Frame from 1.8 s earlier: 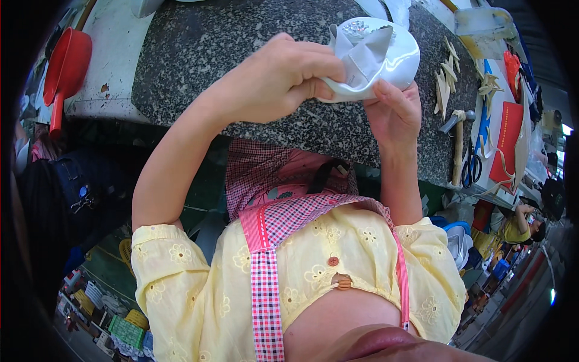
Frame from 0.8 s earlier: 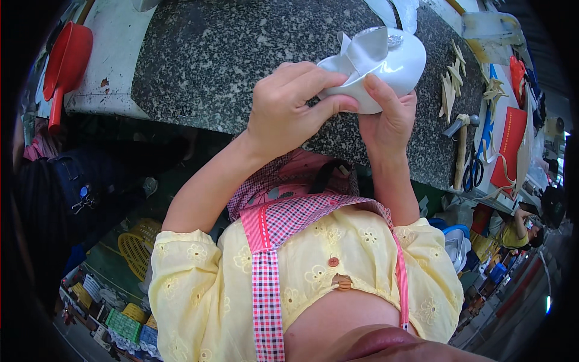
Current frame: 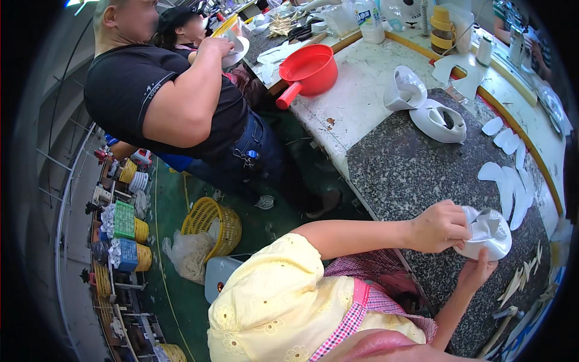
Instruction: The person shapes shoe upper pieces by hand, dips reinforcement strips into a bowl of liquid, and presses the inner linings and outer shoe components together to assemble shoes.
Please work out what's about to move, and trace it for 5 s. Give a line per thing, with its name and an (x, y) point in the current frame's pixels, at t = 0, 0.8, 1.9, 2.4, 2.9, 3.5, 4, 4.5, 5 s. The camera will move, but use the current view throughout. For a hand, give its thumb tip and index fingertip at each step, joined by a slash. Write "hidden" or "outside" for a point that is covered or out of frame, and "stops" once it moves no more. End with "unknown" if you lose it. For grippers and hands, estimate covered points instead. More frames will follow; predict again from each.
white shoe upper with rhinestone bow: (485, 233) (484, 249) (479, 242) (472, 238) (473, 241) (475, 233) (468, 233) stops
left hand: (459, 247)/(463, 239) (458, 254)/(469, 246) (454, 249)/(454, 244) (450, 246)/(456, 236) (448, 246)/(449, 238) (460, 229)/(464, 222) (460, 210)/(462, 192) (461, 233)/(473, 202) (449, 252)/(454, 242)
right hand: (484, 249)/(488, 236) (486, 254)/(495, 239) (473, 251)/(491, 238) (473, 248)/(485, 232) (465, 248)/(476, 240) (457, 253)/(469, 240) (464, 250)/(475, 234) (462, 249)/(470, 233) (461, 249)/(471, 239)

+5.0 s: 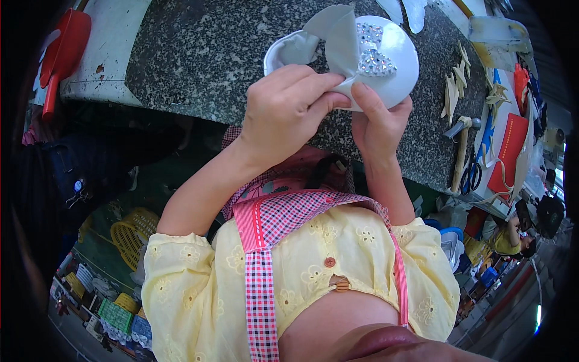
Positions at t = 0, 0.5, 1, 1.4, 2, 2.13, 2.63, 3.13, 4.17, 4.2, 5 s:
white shoe upper with rhinestone bow: (353, 56) (354, 71) (351, 68) (365, 74) (359, 71) (356, 44) (308, 60) (301, 70) (300, 80) (299, 80) (302, 84)
left hand: (338, 99)/(337, 81) (327, 97)/(329, 82) (335, 97)/(336, 74) (338, 103)/(340, 95) (344, 100)/(350, 92) (321, 69)/(326, 53) (286, 52)/(316, 28) (268, 74)/(290, 55) (280, 100)/(300, 80) (281, 100)/(301, 80) (283, 119)/(295, 100)
right hand: (356, 86)/(363, 64) (383, 90)/(375, 52) (380, 83)/(377, 54) (370, 85)/(373, 63) (349, 94)/(351, 63) (342, 75)/(350, 46) (333, 92)/(328, 48) (308, 103)/(297, 86) (316, 143)/(314, 122) (313, 144)/(312, 117) (323, 147)/(324, 124)

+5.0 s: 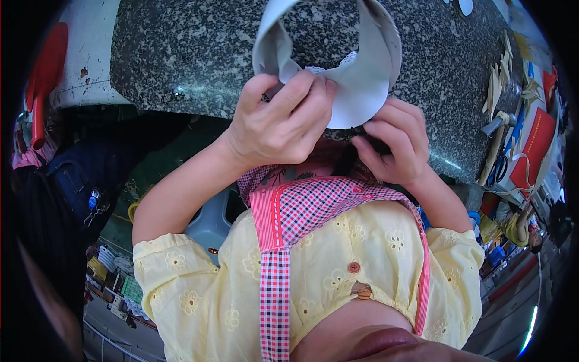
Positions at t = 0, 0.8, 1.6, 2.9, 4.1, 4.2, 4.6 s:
white shoe upper with rhinestone bow: (333, 65) (332, 69) (338, 66) (308, 76) (318, 78) (318, 76) (352, 39)
left hand: (310, 108)/(326, 86) (311, 103)/(326, 85) (283, 80)/(302, 61) (280, 101)/(295, 90) (236, 88)/(265, 59) (241, 77)/(263, 51) (289, 87)/(307, 56)
right hand: (356, 140)/(360, 116) (372, 108)/(356, 87) (342, 129)/(337, 96) (327, 112)/(317, 89) (325, 130)/(320, 97) (331, 129)/(333, 98) (339, 106)/(339, 62)

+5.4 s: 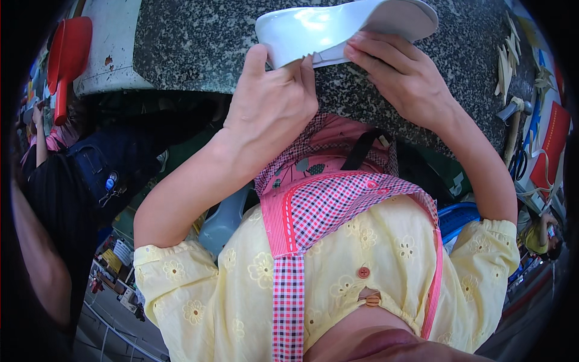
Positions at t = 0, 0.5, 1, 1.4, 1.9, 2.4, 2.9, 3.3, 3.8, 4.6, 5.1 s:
white shoe upper with rhinestone bow: (339, 31) (340, 24) (327, 26) (358, 97) (291, 1) (283, 12) (292, 32) (273, 17) (274, 79) outside outside
left hand: (290, 84)/(302, 55) (260, 69)/(264, 44) (296, 87)/(307, 56) (305, 115)/(299, 69) (276, 79)/(279, 51) (279, 69)/(275, 62) (267, 84)/(280, 60) (257, 97)/(269, 71) (268, 110)/(260, 80) (288, 31)/(290, 9) (299, 25)/(288, 14)
right hand: (372, 77)/(354, 50) (313, 79)/(309, 59) (342, 74)/(332, 41) (340, 93)/(316, 60) (319, 63)/(320, 48) (313, 67)/(315, 57) (311, 75)/(301, 56) (297, 81)/(295, 67) (304, 101)/(296, 79) (329, 14)/outside (322, 15)/outside

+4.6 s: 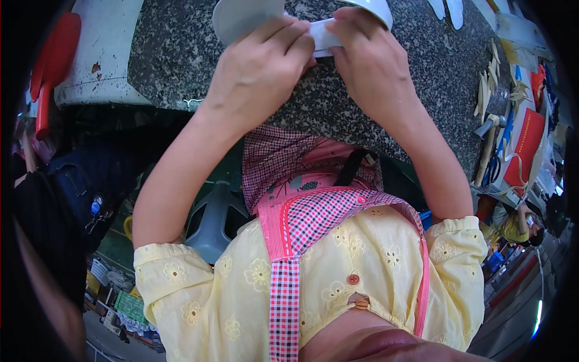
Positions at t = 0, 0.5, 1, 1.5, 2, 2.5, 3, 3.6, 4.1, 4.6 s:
white shoe upper with rhinestone bow: (312, 23) (298, 21) (297, 23) (300, 22) (298, 27) (298, 30) (298, 28) (307, 34) (309, 34) (300, 34)
left hand: (304, 61)/(310, 39) (317, 56)/(308, 44) (308, 43)/(309, 27) (304, 50)/(313, 34) (298, 63)/(308, 43) (302, 71)/(306, 53) (296, 75)/(310, 50) (290, 89)/(303, 66) (293, 85)/(303, 66) (272, 102)/(284, 80)
right hand: (342, 47)/(336, 25) (337, 48)/(334, 32) (342, 69)/(333, 51) (339, 68)/(333, 50) (337, 71)/(331, 49) (338, 69)/(328, 45) (342, 73)/(330, 44) (352, 76)/(343, 52) (338, 95)/(322, 65) (317, 100)/(310, 62)

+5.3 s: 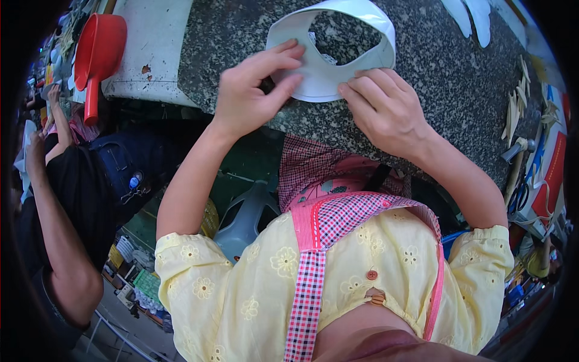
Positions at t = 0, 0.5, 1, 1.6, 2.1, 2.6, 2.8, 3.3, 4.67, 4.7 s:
white shoe upper with rhinestone bow: (329, 52) (334, 50) (404, 90) (435, 106) (423, 96) (424, 107) (425, 109) (419, 101) (447, 54) (441, 55)
left hand: (291, 72)/(294, 57) (308, 26)/(306, 32) (328, 76)/(348, 51) (425, 56)/(409, 68) (407, 51)/(407, 55) (417, 92)/(415, 85) (407, 77)/(405, 78) (359, 23)/(384, 74) (433, 137)/(484, 98) (422, 136)/(467, 102)
right hand: (358, 108)/(351, 91) (366, 105)/(358, 91) (433, 118)/(423, 102) (505, 80)/(471, 73) (487, 63)/(457, 66) (487, 68)/(457, 70) (499, 89)/(455, 79) (463, 106)/(447, 92) (425, 125)/(436, 123) (425, 127)/(436, 124)

